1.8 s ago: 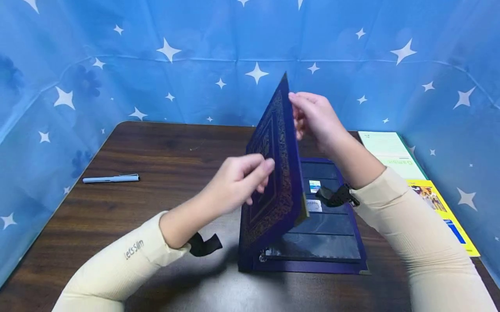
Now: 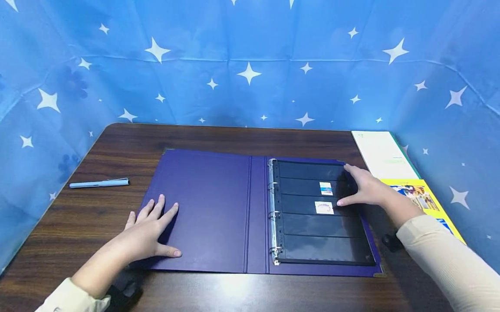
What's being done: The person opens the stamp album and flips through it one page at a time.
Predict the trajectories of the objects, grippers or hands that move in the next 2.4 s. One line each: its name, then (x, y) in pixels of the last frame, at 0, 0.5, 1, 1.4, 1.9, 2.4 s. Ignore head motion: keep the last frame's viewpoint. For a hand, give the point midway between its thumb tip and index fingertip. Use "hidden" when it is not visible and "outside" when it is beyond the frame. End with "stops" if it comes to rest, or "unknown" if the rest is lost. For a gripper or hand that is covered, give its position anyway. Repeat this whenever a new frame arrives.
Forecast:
black page with blue and white stamps: (320, 212) (320, 212) (321, 211) (321, 209) (324, 196) (300, 185)

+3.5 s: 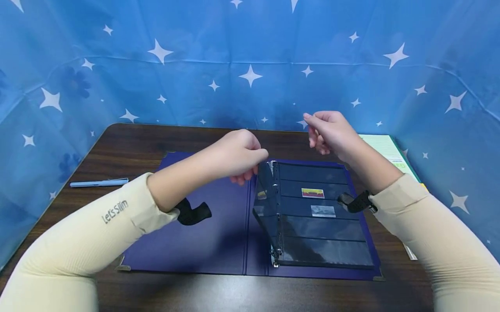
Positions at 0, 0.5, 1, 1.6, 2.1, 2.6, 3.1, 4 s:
black page with blue and white stamps: (266, 204) (244, 190) (226, 199) (227, 209) stops
left hand: (254, 162) (214, 171) (185, 192) (182, 212) (184, 217) (212, 228) unknown
right hand: (298, 129) (326, 158) (319, 172) unknown

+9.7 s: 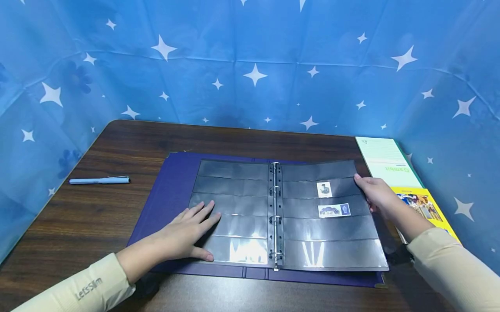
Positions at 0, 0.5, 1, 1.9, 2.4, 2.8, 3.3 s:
black page with portrait and blue building stamps: (327, 212) (329, 204) (319, 192) (296, 186) (292, 186) (285, 188) (271, 208)
right hand: (341, 178) (334, 158) (311, 134) (293, 126) (286, 124) (279, 123) (280, 124)

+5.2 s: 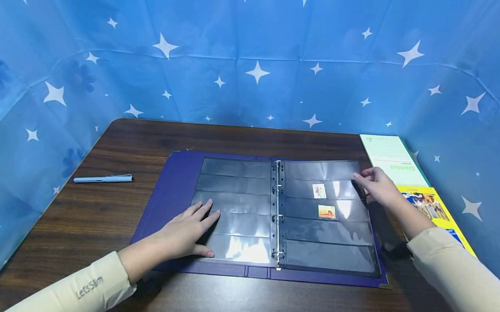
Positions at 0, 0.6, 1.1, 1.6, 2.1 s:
black page with white and orange stamps: (327, 213) (333, 207) (326, 191) (299, 185) (292, 194)
left hand: (215, 227) (215, 227) (215, 227) (238, 184) (287, 168)
right hand: (342, 175) (345, 165) (324, 138) (297, 126) (288, 123)

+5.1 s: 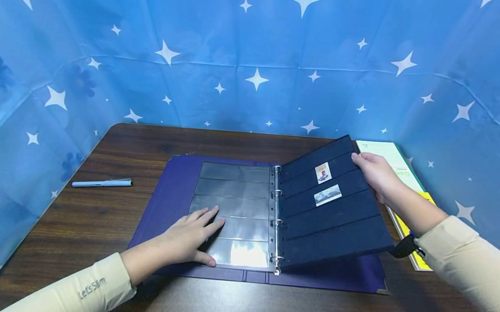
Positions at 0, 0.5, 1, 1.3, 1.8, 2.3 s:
black page with figure and gray landscape stamps: (330, 205) (312, 190) (290, 193) (280, 197) (251, 198) (227, 208)
left hand: (219, 234) (221, 213) (280, 165) (274, 165) (229, 168) (191, 199)
right hand: (337, 159) (306, 136) (281, 130) (279, 128) (313, 170) (316, 203)

